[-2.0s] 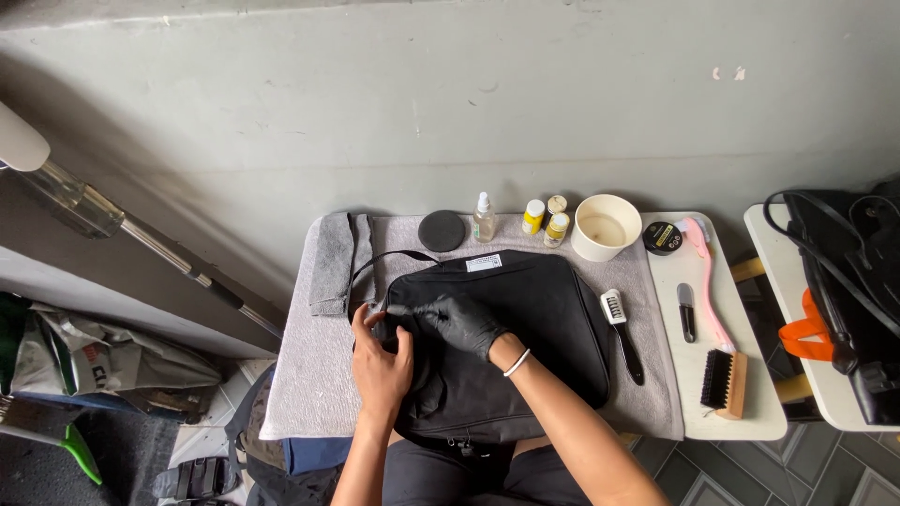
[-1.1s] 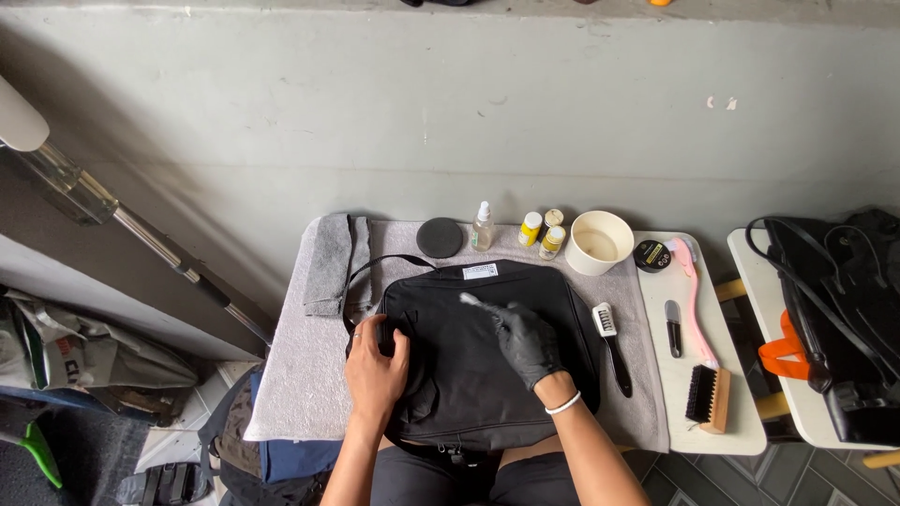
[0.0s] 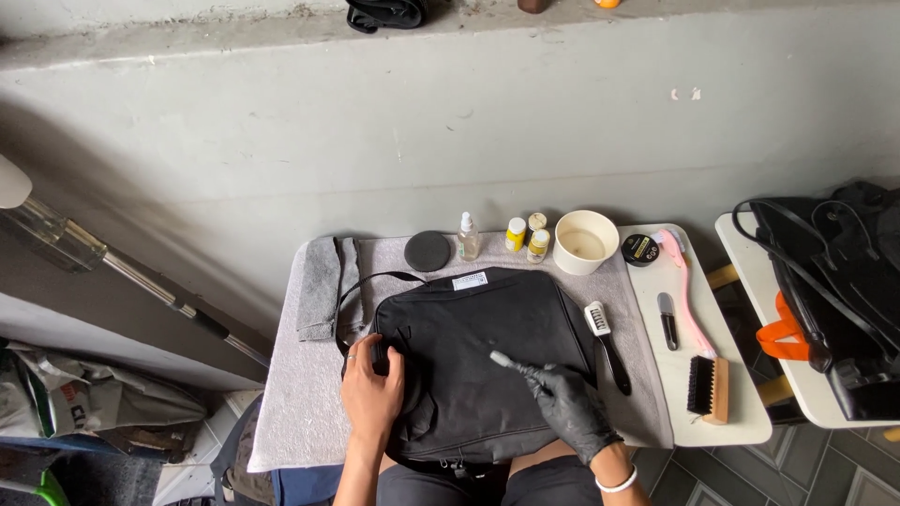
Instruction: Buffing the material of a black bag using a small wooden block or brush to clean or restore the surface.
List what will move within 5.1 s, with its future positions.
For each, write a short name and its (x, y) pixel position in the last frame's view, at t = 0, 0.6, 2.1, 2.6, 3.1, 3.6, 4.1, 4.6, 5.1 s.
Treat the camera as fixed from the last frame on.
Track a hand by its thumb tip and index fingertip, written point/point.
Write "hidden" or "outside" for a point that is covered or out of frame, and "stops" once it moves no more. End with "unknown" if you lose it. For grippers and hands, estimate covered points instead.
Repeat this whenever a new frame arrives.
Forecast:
clear toothbrush: (523, 368) (511, 360) (541, 316) (583, 239) (576, 309) (569, 381) (582, 384) (575, 387) (576, 377)
right hand: (541, 381)/(529, 361) (528, 380)/(527, 367) (550, 323)/(532, 293) (603, 248)/(596, 254) (588, 319)/(585, 314) (570, 394)/(569, 390) (591, 402)/(589, 393) (582, 403)/(580, 390) (588, 399)/(583, 384)

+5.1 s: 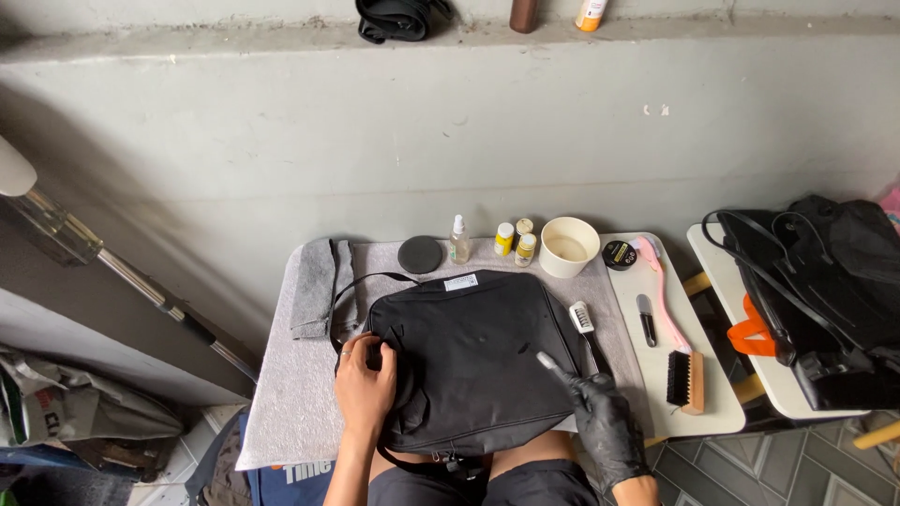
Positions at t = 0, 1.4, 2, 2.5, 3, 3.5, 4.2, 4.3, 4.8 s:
clear toothbrush: (562, 374) (564, 361) (547, 372) (560, 365) (544, 373) (561, 353) (546, 363) stops
right hand: (574, 394)/(569, 380) (574, 384)/(574, 376) (560, 389)/(556, 376) (575, 392)/(571, 376) (557, 398)/(557, 382) (573, 378)/(573, 364) (567, 392)/(559, 371) (568, 388)/(565, 373) (567, 389)/(556, 365)

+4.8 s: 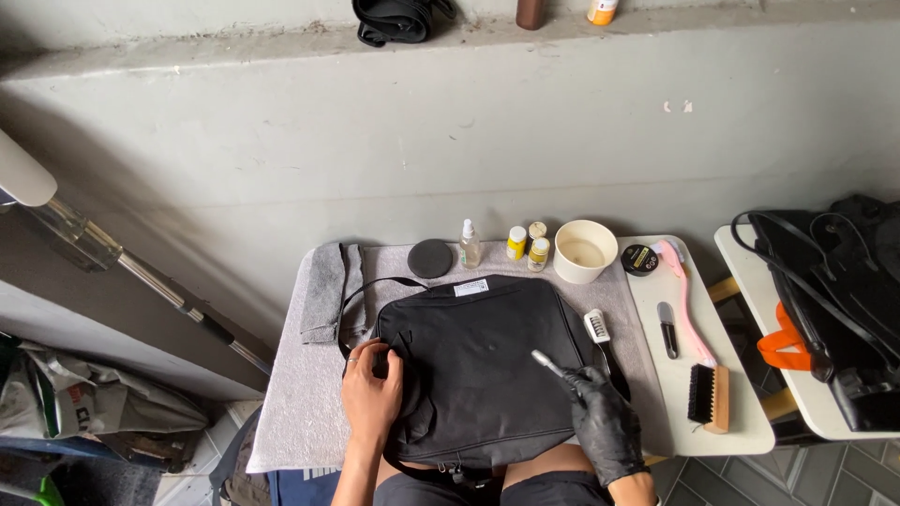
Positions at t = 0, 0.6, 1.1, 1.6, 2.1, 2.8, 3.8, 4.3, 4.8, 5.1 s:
clear toothbrush: (558, 370) (550, 366) (558, 356) (560, 352) (535, 392) (570, 395) (569, 382) (553, 394) (525, 396) (540, 384)
round black pad: (380, 363) (380, 364) (379, 362) (379, 362) (380, 363) (382, 364) (384, 362) (390, 367) (407, 387) (407, 387)
left hand: (392, 355)/(388, 350) (392, 354)/(389, 349) (391, 354)/(387, 349) (390, 354)/(387, 350) (392, 354)/(388, 349) (395, 353)/(392, 349) (396, 354)/(390, 347) (408, 353)/(395, 364) (428, 389)/(399, 360) (429, 388)/(400, 359)
right hand: (579, 400)/(567, 374) (567, 397)/(569, 379) (577, 378)/(562, 362) (577, 381)/(577, 366) (551, 412)/(541, 393) (583, 425)/(585, 411) (586, 411)/(580, 389) (568, 421)/(571, 404) (543, 420)/(546, 400) (561, 418)/(553, 388)

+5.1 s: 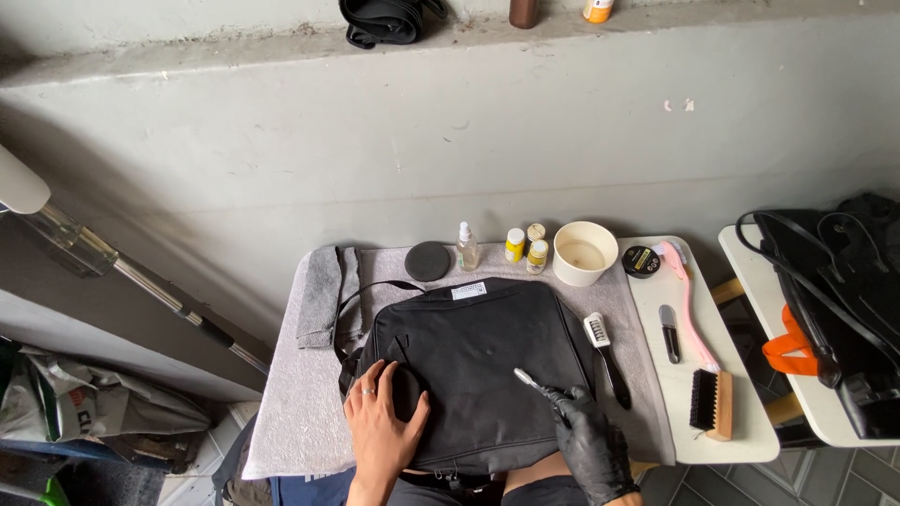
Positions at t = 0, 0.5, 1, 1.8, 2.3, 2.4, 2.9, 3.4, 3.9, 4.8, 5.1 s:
clear toothbrush: (540, 389) (552, 368) (534, 370) (519, 378) (534, 373) (532, 368) (533, 356) (564, 377) (545, 374) (539, 410) (539, 425)
right hand: (560, 424)/(553, 394) (566, 404)/(565, 385) (549, 398)/(548, 382) (543, 398)/(527, 375) (527, 379)/(522, 368) (526, 378)/(520, 367) (559, 397)/(555, 375) (557, 390)/(561, 376) (539, 391)/(540, 377) (567, 445)/(542, 406) (572, 450)/(553, 423)

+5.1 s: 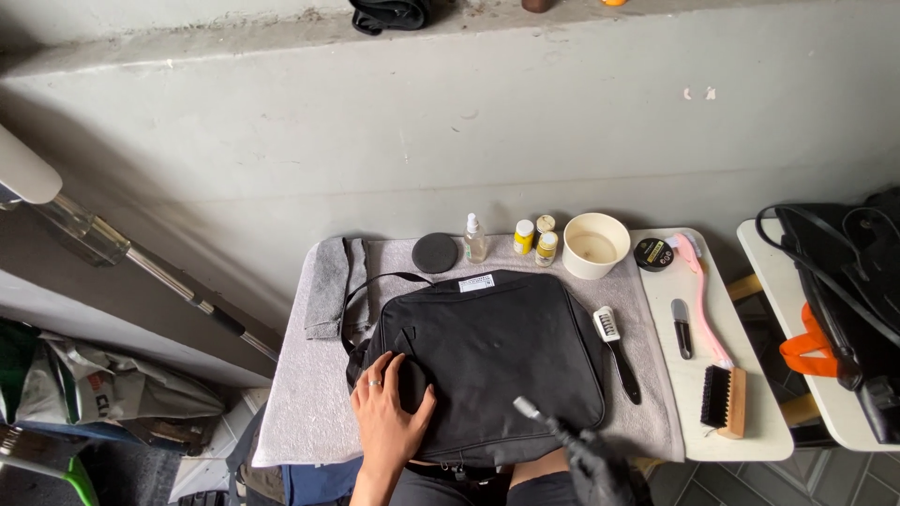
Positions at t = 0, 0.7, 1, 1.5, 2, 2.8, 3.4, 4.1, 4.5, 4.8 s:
clear toothbrush: (544, 419) (537, 410) (544, 394) (530, 399) (560, 377) (550, 405) (526, 418) (493, 390) (572, 390) (530, 367)
right hand: (578, 444)/(559, 417) (566, 448)/(552, 416) (568, 434)/(563, 407) (553, 431)/(542, 404) (580, 413)/(572, 380) (575, 443)/(563, 411) (552, 451)/(532, 414) (510, 422)/(499, 397) (591, 426)/(581, 395) (549, 406)/(531, 365)

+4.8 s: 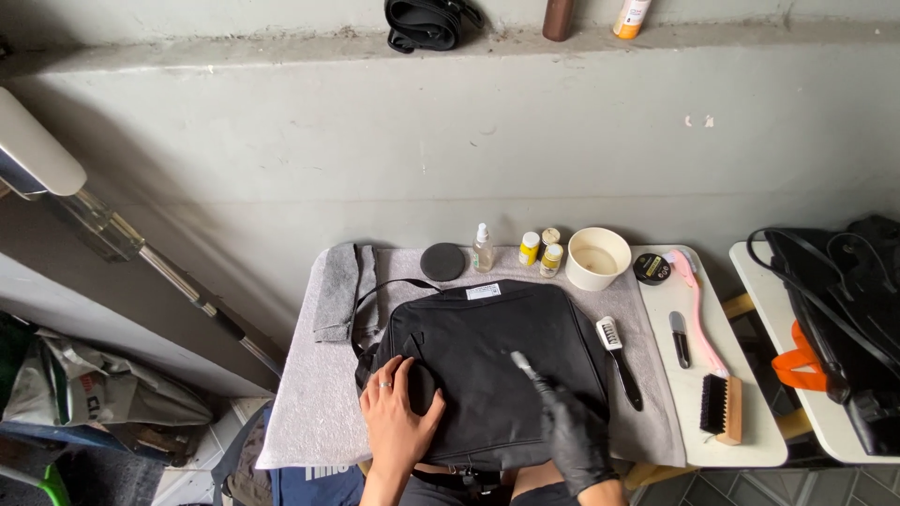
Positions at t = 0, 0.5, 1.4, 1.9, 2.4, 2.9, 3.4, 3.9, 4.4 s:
clear toothbrush: (534, 375) (558, 347) (601, 292) (575, 356) (590, 394) (572, 356) (550, 373) (518, 381) (560, 369)
right hand: (553, 415)/(536, 374) (628, 326)/(629, 316) (616, 303)/(609, 291) (600, 384)/(588, 358) (608, 419)/(603, 405) (587, 383)/(581, 363) (575, 397)/(560, 375) (533, 410)/(525, 387) (583, 395)/(573, 371)

